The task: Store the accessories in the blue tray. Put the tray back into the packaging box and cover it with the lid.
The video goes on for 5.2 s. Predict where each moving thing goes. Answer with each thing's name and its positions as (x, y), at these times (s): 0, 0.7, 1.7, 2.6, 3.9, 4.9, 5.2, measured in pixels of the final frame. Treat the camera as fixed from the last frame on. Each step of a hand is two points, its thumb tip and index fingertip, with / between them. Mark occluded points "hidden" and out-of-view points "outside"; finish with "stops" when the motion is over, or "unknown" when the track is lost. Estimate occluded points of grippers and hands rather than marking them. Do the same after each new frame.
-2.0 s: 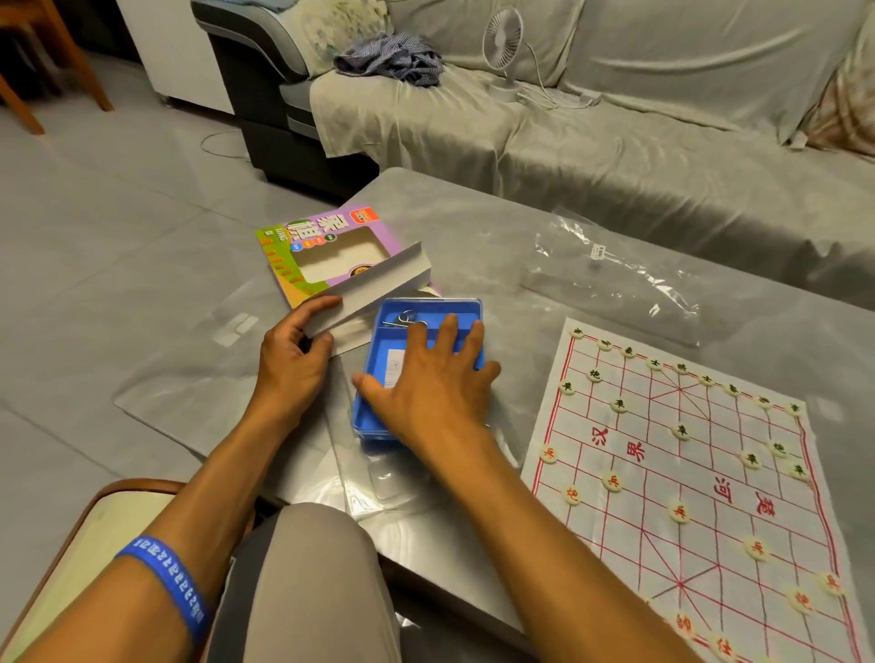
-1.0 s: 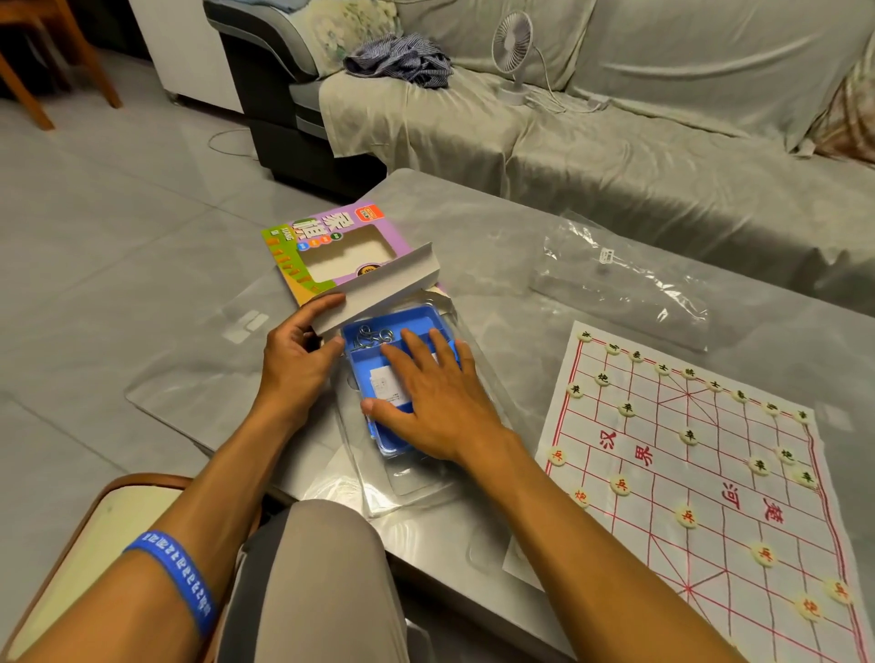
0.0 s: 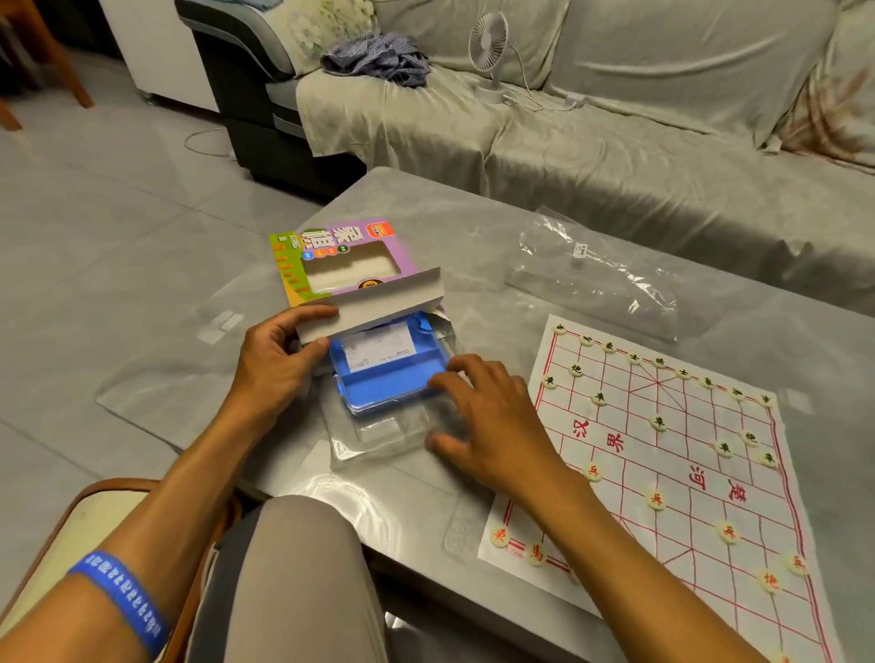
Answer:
blue plastic tray: (386, 358) (380, 286) hidden hidden hidden hidden hidden
clear plastic packaging insert: (387, 407) (399, 358) (453, 191) hidden hidden hidden hidden
purple chess packaging box: (351, 275) (386, 312) (447, 236) (448, 223) (451, 224) stops
left hand: (326, 338)/(334, 311) (342, 353)/(352, 324) (366, 194)/(312, 149) (368, 138)/(326, 93) (383, 138)/(386, 131) (399, 175)/(405, 145) (407, 180)/(408, 149)
right hand: (421, 437)/(429, 378) (436, 354)/(473, 302) (575, 178)/(568, 210) (553, 170)/(536, 142) (557, 158)/(544, 143) (534, 173)/(544, 171) (531, 181)/(541, 177)

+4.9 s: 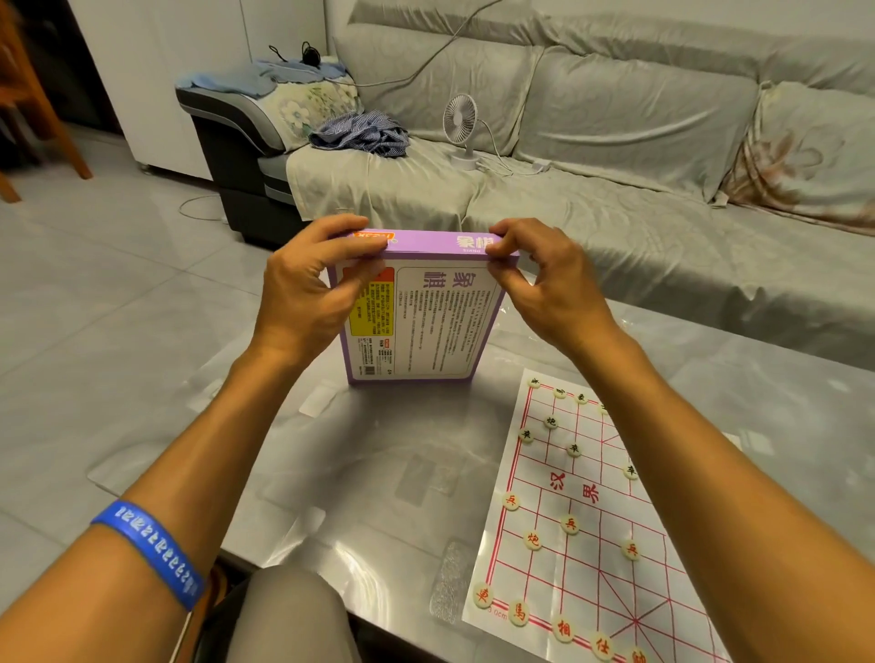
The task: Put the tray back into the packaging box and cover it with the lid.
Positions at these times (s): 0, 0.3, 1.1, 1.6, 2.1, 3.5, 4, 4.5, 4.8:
blue plastic tray: hidden hidden (440, 341) (366, 363) stops
purple chess packaging box: (420, 309) (419, 312) (449, 369) (375, 377) (361, 377) stops
left hand: (373, 265)/(378, 239) (380, 270)/(380, 245) (435, 402)/(428, 373) (436, 436)/(429, 393) (437, 446)/(427, 398) (518, 511)/(512, 475) (515, 511)/(512, 475) (518, 517)/(515, 480) (523, 520)/(519, 483)
right hand: (490, 258)/(499, 255) (487, 265)/(496, 260) (485, 380)/(485, 371) (444, 381)/(452, 375) (530, 439)/(528, 414) (790, 625)/(779, 587) (789, 628)/(780, 590) stops

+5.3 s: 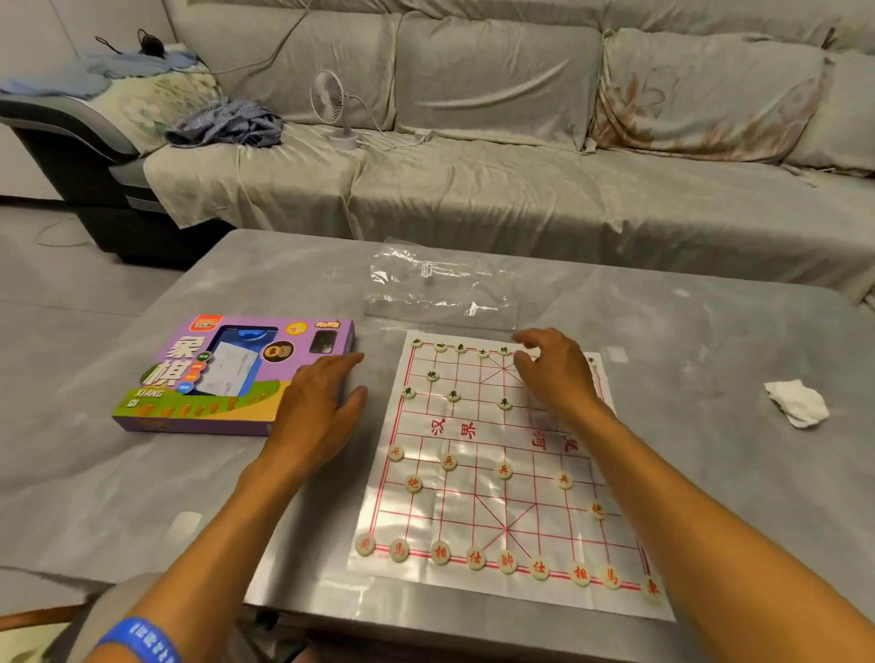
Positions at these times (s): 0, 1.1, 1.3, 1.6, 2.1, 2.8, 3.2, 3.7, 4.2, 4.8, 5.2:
clear plastic wrapper: (442, 287) (413, 282) (390, 275) (317, 294) (330, 343) (431, 333) (322, 301) (246, 351) (242, 355) (229, 311) (153, 375)
crumpled white tissue: (796, 402) (796, 402) (796, 402) (796, 402) (796, 402) (719, 395) (530, 341) (333, 380) (295, 397) (281, 345) (182, 386)
left hand: (365, 382)/(356, 350) (361, 380)/(348, 348) (361, 380)/(348, 350) (341, 335)/(340, 332) (404, 338)/(403, 322) (490, 340)/(498, 324) (385, 343)/(393, 322) (242, 393)/(245, 433) (221, 417)/(220, 397) (184, 378)/(186, 378) (49, 383)/(135, 364)
right hand: (517, 348)/(514, 332) (451, 325)/(454, 298) (436, 310)/(435, 272) (382, 325)/(368, 284) (593, 375)/(579, 359) (735, 413)/(726, 404) (532, 348)/(538, 326) (320, 394)/(331, 375) (304, 402)/(298, 383) (265, 352)/(268, 350) (165, 399)/(158, 393)

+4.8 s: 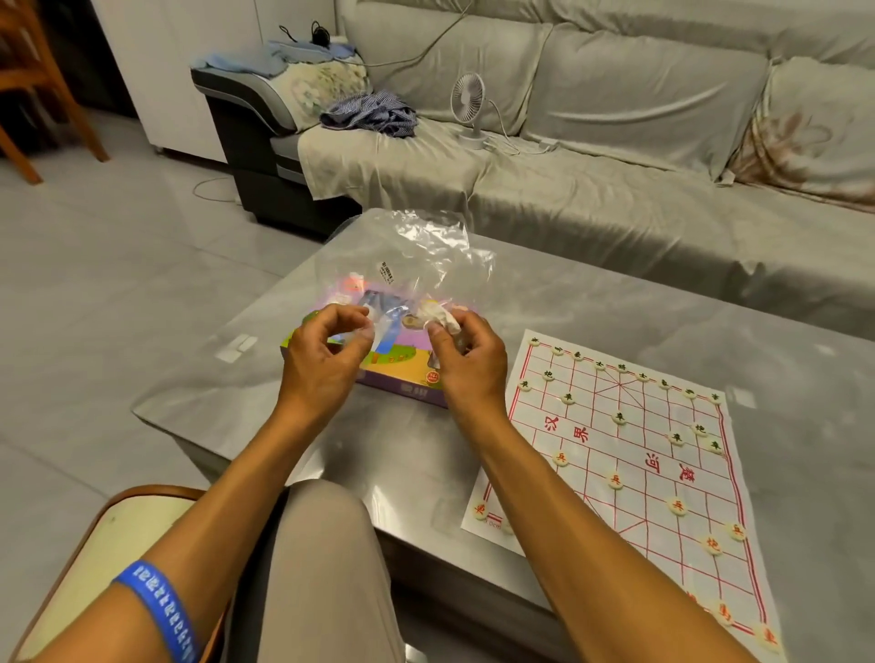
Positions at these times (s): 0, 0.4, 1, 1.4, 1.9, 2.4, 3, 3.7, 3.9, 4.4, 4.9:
clear plastic wrapper: (407, 278) (343, 319) (317, 355) (172, 431) (137, 520) (173, 567) (173, 579) (182, 620) hidden hidden hidden
crumpled white tissue: (440, 317) (361, 334) (330, 369) (197, 443) (142, 533) (182, 582) (181, 598) hidden hidden hidden hidden
cream trash bin lid: (116, 550) (116, 550) (116, 550) (116, 550) (116, 550) (92, 556) (95, 555) (148, 559) (174, 560) (184, 560) (173, 567)
left hand: (370, 327)/(369, 327) (294, 307)/(336, 307) (307, 384)/(304, 342) (171, 429)/(200, 407) (164, 548)/(157, 495) (161, 627)/(159, 598) (178, 618)/(170, 619) (135, 582)/(73, 561) (135, 578)/(83, 559) (162, 580)/(92, 564) (160, 561)/(101, 530)
right hand: (436, 320)/(436, 318) (355, 341)/(349, 335) (306, 373)/(361, 305) (187, 464)/(190, 411) (171, 535)/(173, 501) (184, 497)/(191, 459) (185, 503)/(188, 465) (183, 506)/(185, 470) (182, 506)/(184, 470) (178, 504)/(183, 468) (141, 501)/(151, 450)

